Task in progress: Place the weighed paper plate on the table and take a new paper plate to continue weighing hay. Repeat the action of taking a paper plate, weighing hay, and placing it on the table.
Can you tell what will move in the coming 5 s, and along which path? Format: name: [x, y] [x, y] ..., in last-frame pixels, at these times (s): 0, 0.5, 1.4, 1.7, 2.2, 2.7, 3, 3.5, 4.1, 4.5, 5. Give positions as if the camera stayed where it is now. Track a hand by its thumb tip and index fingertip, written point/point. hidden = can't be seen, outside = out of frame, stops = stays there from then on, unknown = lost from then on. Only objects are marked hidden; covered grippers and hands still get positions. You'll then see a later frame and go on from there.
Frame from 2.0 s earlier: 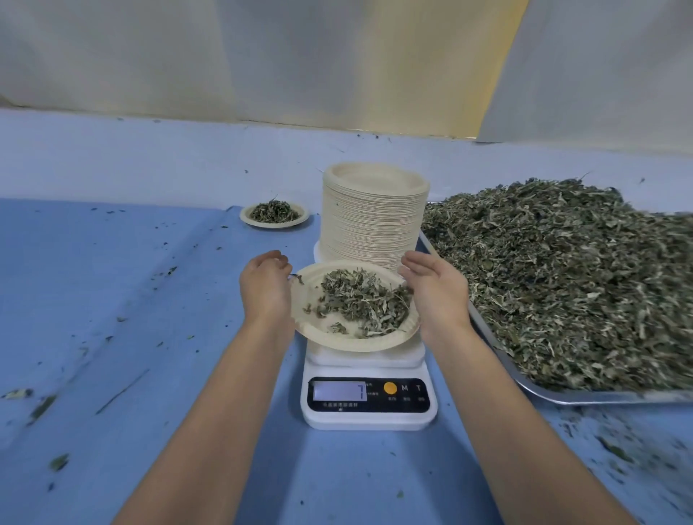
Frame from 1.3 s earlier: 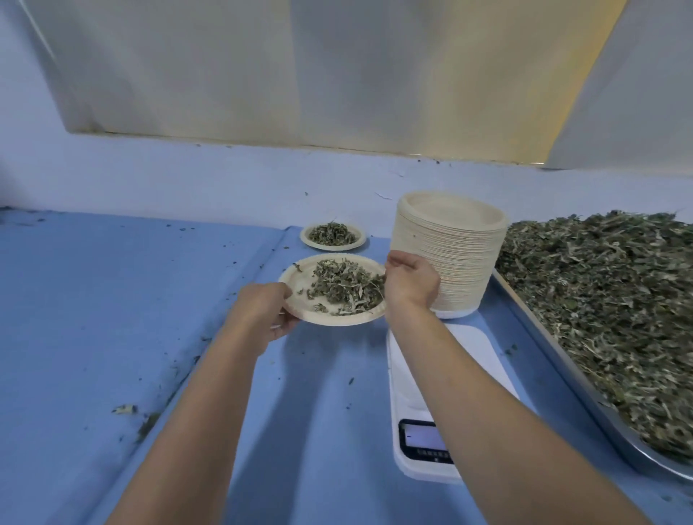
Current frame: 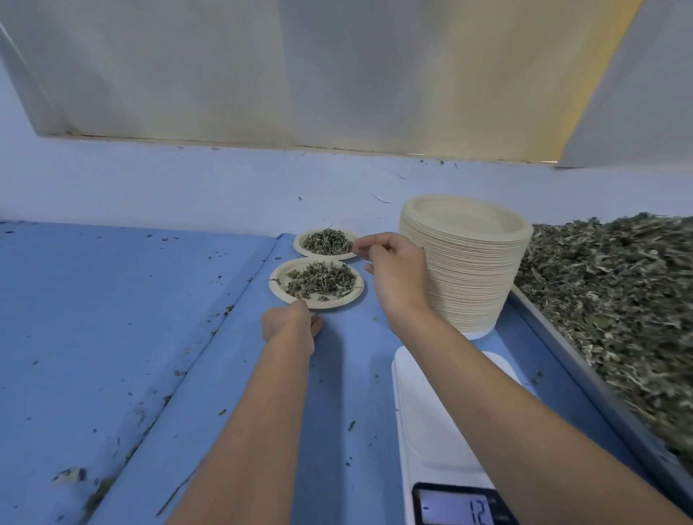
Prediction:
beige paper plate: [467, 219] [453, 211] [466, 206] [482, 280] [467, 360] [468, 394] [468, 400] [481, 406] stops
handful of dried hay: hidden hidden hidden hidden hidden hidden hidden hidden hidden [627, 373] [647, 288]
left hand: [304, 310]/[303, 308] [370, 257]/[377, 258] [399, 220]/[407, 234] [395, 283]/[399, 289] [387, 332]/[396, 337] [357, 334]/[380, 363] [356, 342]/[377, 369] [458, 325]/[487, 334] [611, 340]/[662, 362] [610, 353]/[632, 356] [535, 301]/[544, 292]
right hand: [372, 254]/[355, 245] [464, 220]/[447, 212] [462, 276]/[444, 256] [549, 261]/[556, 215] [541, 330]/[515, 322] [531, 342]/[529, 379] [529, 348]/[522, 382] [633, 366]/[622, 345] [657, 436]/[608, 383] [666, 393]/[636, 357] [643, 301]/[638, 260]

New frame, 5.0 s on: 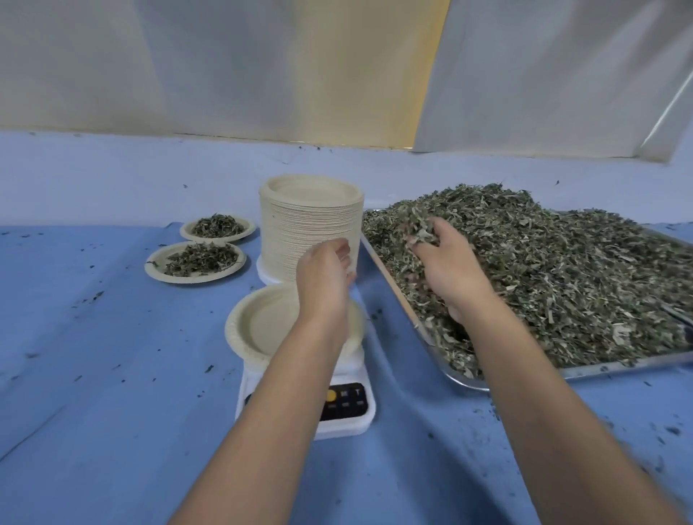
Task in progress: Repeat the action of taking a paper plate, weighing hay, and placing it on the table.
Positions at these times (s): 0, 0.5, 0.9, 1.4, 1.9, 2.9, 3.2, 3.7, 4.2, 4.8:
beige paper plate: [292, 324] [292, 324] [292, 324] [292, 324] [292, 324] [292, 324] [292, 324] [292, 324] [293, 326] [245, 306]
handful of dried hay: [422, 231] [288, 311] [295, 309] [291, 312] [289, 317] [298, 321] [298, 321] [298, 321] [296, 320] [248, 302]
left hand: [338, 245]/[348, 239] [222, 240]/[234, 228] [219, 248]/[232, 233] [234, 255]/[248, 238] [231, 263]/[249, 243] [233, 264]/[250, 248] [244, 263]/[261, 250] [216, 278]/[220, 276] [235, 293]/[243, 293] [182, 297]/[186, 278]
right hand: [414, 239]/[418, 211] [302, 295]/[268, 279] [313, 256]/[287, 241] [295, 252]/[280, 238] [274, 286]/[272, 240] [308, 252]/[295, 239] [310, 254]/[296, 242] [353, 265]/[344, 259] [354, 271]/[342, 264] [331, 256]/[324, 253]

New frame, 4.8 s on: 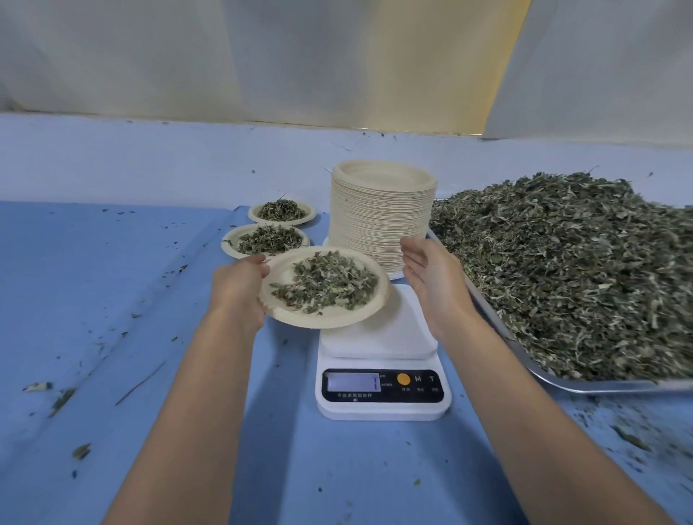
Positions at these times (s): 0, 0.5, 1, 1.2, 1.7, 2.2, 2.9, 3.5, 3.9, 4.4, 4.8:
beige paper plate: [323, 286] [243, 294] [254, 293] [252, 292] [241, 293] stops
beige paper plate: [384, 176] [384, 176] [384, 176] [384, 176] [384, 176] [384, 176] [382, 172] [382, 171] [384, 149] [363, 209] [376, 272]
handful of dried hay: [326, 281] [248, 291] [258, 281] [261, 284] [250, 283] [237, 289] stops
left hand: [264, 273]/[266, 256] [187, 304]/[169, 292] [296, 284]/[192, 273] [309, 312]/[208, 265] [286, 317]/[201, 268] [314, 266]/[257, 237] [329, 214]/[337, 205] [335, 221]/[344, 211] [328, 207]/[333, 197] [312, 226]/[319, 235] [298, 243]/[312, 265]
right hand: [408, 242]/[399, 238] [395, 246]/[384, 242] [392, 246]/[379, 242] [393, 247]/[380, 242] [395, 249]/[382, 244] [399, 227]/[394, 212] [375, 179]/[372, 183] [385, 184]/[370, 183] [391, 169]/[369, 153] [384, 210]/[398, 176] [433, 254]/[425, 248]

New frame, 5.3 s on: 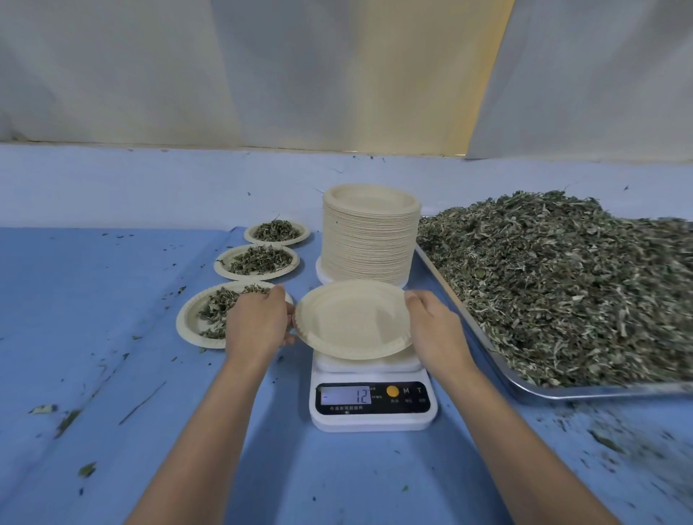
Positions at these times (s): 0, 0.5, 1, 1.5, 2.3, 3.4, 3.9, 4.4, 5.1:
handful of dried hay: hidden hidden hidden [496, 300] [456, 215] [364, 306] [369, 310] [369, 324] [369, 324]
small tuft of dried hay: hidden hidden hidden hidden hidden hidden [371, 272] [380, 257] [374, 261]
left hand: [275, 288]/[294, 312] [280, 295]/[293, 320] [355, 262]/[374, 264] [440, 277]/[460, 290] [361, 253]/[385, 254] [312, 246]/[336, 245] [317, 251]/[341, 249] [313, 256]/[329, 250] [315, 262]/[328, 253]
right hand: [412, 290]/[398, 295] [415, 296]/[402, 305] [483, 297]/[471, 272] [485, 315]/[473, 300] [459, 206]/[451, 208] [366, 268]/[360, 264] [368, 267]/[366, 256] [385, 247]/[389, 234] [378, 260]/[367, 242]

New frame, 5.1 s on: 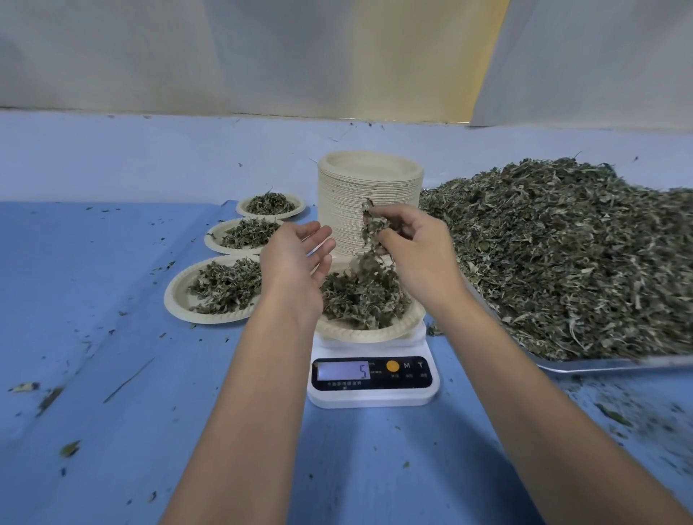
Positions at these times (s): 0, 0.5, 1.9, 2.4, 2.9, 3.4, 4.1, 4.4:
small tuft of dried hay: [374, 229] [355, 225] [369, 231] [357, 229] [442, 228] hidden hidden hidden
left hand: [310, 231]/[324, 222] [326, 207]/[365, 207] [337, 236]/[344, 216] [345, 233]/[354, 217] [445, 224]/[455, 209] [541, 222]/[528, 246] [423, 237]/[433, 239] [398, 233]/[415, 225]
right hand: [378, 229]/[366, 209] [359, 225]/[355, 204] [397, 215]/[391, 188] [384, 217]/[376, 189] [460, 213]/[436, 201] [535, 243]/[508, 237] [448, 292]/[430, 280] [433, 321]/[428, 316]

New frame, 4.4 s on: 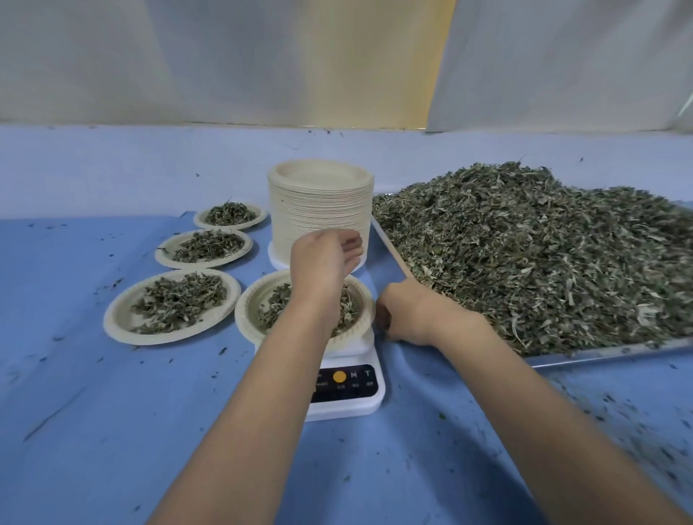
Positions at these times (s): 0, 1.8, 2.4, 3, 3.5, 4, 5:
beige paper plate: [304, 310] hidden hidden [76, 434] stops
beige paper plate: [321, 175] [321, 175] [321, 175] [321, 175] [315, 174] [318, 173] [313, 283]
handful of dried hay: [303, 306] hidden hidden [74, 424] stops

